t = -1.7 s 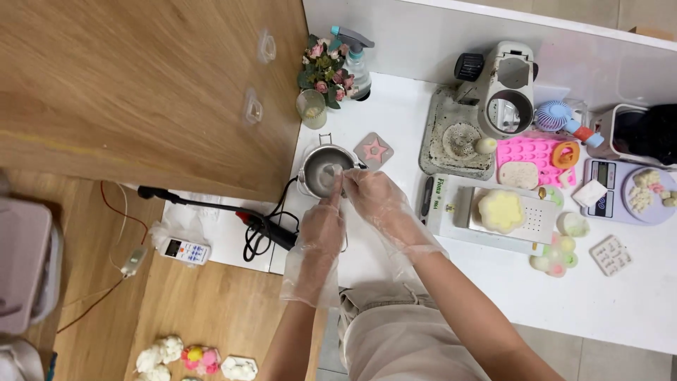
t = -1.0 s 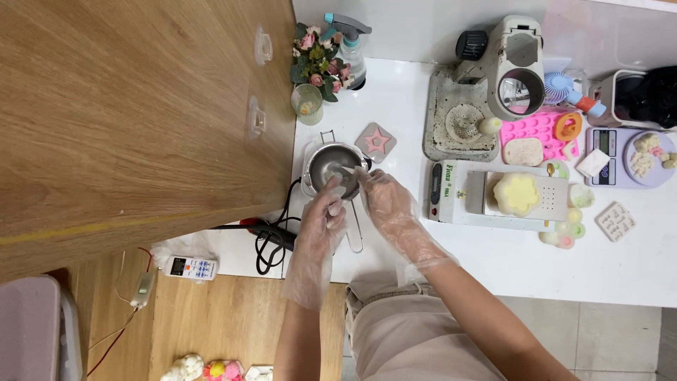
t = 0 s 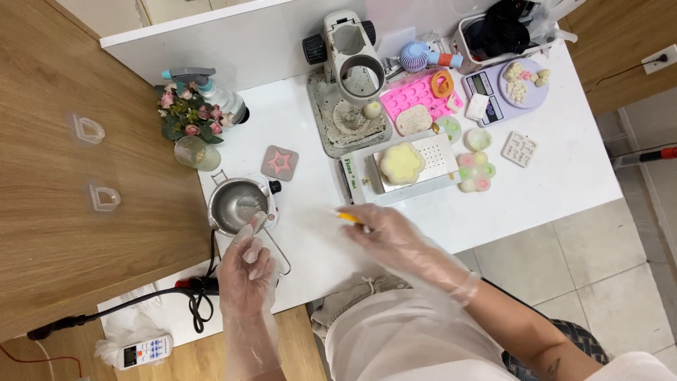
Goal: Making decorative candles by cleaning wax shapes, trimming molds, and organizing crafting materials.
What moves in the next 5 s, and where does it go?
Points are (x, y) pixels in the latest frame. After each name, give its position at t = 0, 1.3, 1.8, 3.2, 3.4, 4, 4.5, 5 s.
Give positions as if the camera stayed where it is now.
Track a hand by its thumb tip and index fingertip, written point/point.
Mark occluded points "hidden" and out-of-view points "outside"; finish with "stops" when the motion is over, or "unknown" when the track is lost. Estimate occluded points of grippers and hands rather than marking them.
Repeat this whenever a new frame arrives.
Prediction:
yellow-handled craft knife: (345, 217) (459, 83) (467, 80) (469, 142) (459, 158) (460, 181) (483, 89) (461, 92)
flat white box with green lettering: (397, 169) (397, 169) (397, 169) (413, 173) (405, 176) (403, 200) (413, 198) (413, 198)
perforated metal stand: (421, 161) (421, 161) (421, 161) (433, 166) (423, 170) (420, 200) (435, 192) (435, 192)
yellow flower-shaped wax mold: (402, 163) (402, 163) (402, 163) (409, 173) (399, 177) (397, 210) (413, 202) (413, 202)
left hand: (246, 233)/(259, 215) (383, 226)/(377, 219) (380, 234)/(372, 227) (371, 162)/(362, 169) (357, 160)/(352, 183) (351, 191)/(347, 208) (352, 203)/(347, 219) (350, 222)/(343, 238)
right hand: (344, 231)/(334, 211) (459, 92)/(462, 88) (467, 94)/(471, 86) (460, 144)/(461, 149) (451, 157)/(454, 171) (449, 186)/(451, 191) (466, 100)/(481, 99) (463, 99)/(466, 98)

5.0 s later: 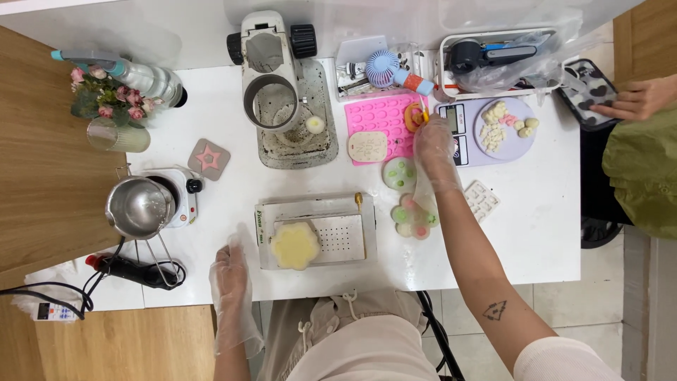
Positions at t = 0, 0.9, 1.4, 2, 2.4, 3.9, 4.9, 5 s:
yellow-handled craft knife: (425, 113) (351, 135) (385, 103) (414, 99) (416, 106) (399, 103) (403, 100) (425, 95)
cream oval mold: (367, 146) (352, 145) (356, 129) (355, 121) stops
orange pretzel-shaped mold: (415, 116) (415, 116) (415, 116) (407, 111) (408, 114) (383, 112) stops
left hand: (235, 240)/(236, 249) (239, 254)/(244, 257) (240, 263)/(246, 266) (238, 270)/(244, 272) (248, 265)/(254, 268) (250, 275)/(256, 277) (251, 278)/(259, 280) (249, 280)/(258, 282)
right hand: (425, 122)/(431, 122) (362, 144)/(365, 128) (360, 125)/(368, 123) (390, 104)/(410, 100) (395, 123)/(418, 112) (409, 113)/(409, 106) (391, 117)/(403, 91) (399, 116)/(410, 102)

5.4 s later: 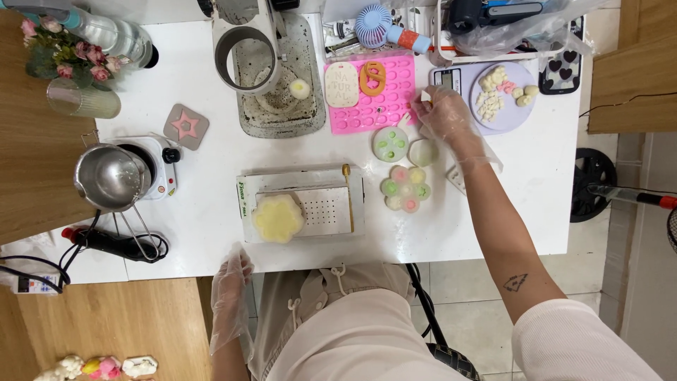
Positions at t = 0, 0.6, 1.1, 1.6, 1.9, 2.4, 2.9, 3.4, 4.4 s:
yellow-handled craft knife: (426, 98) (415, 108) (404, 104) (416, 93) (419, 86) (389, 81) (409, 98) (396, 122) (351, 73)
small white V-shaped piece: (404, 121) (404, 121) (404, 121) (404, 121) (404, 121) (404, 121) (404, 121) (403, 129) (342, 89)
left hand: (236, 252)/(246, 257) (237, 261)/(246, 264) (238, 260)/(247, 264) (238, 259)/(249, 267) (239, 260)/(249, 268) (234, 264)/(245, 272) (240, 259)/(250, 271) (240, 256)/(247, 268) (230, 272)/(241, 274)
right hand: (414, 107)/(424, 104) (413, 112)/(424, 102) (414, 110)/(415, 103) (412, 110)/(412, 92) (407, 105)/(418, 99) (381, 89)/(391, 81) (406, 98)/(423, 109) (407, 125)/(410, 116) (348, 93)/(351, 71)

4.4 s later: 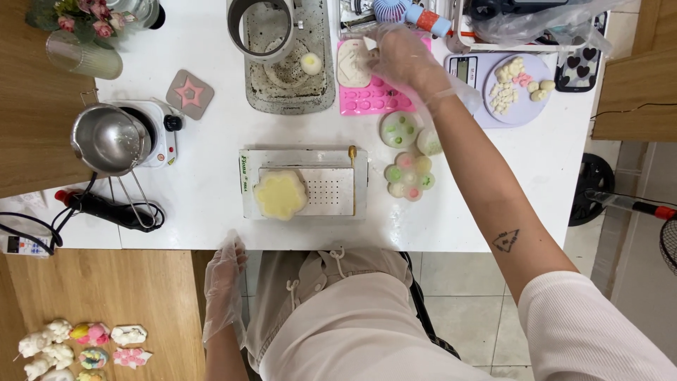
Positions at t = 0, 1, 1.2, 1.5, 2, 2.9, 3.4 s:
small pale round cup mold: (429, 141) (429, 137) (429, 134) (435, 132) (446, 136) (390, 189) (338, 188)
ribbed glass cup: (84, 55) (84, 55) (84, 55) (84, 55) (84, 55) (84, 57) (35, 146)
left hand: (230, 242)/(240, 245) (231, 236)/(241, 237) (229, 238)/(242, 242) (210, 238)/(216, 239) (40, 113)/outside (60, 70)/outside outside
right hand: (366, 65)/(371, 42) (411, 143)/(447, 127) (414, 139)/(452, 125) (420, 142)/(457, 124) (422, 150)/(461, 139) (368, 202)/(406, 197) (314, 200)/(352, 203)

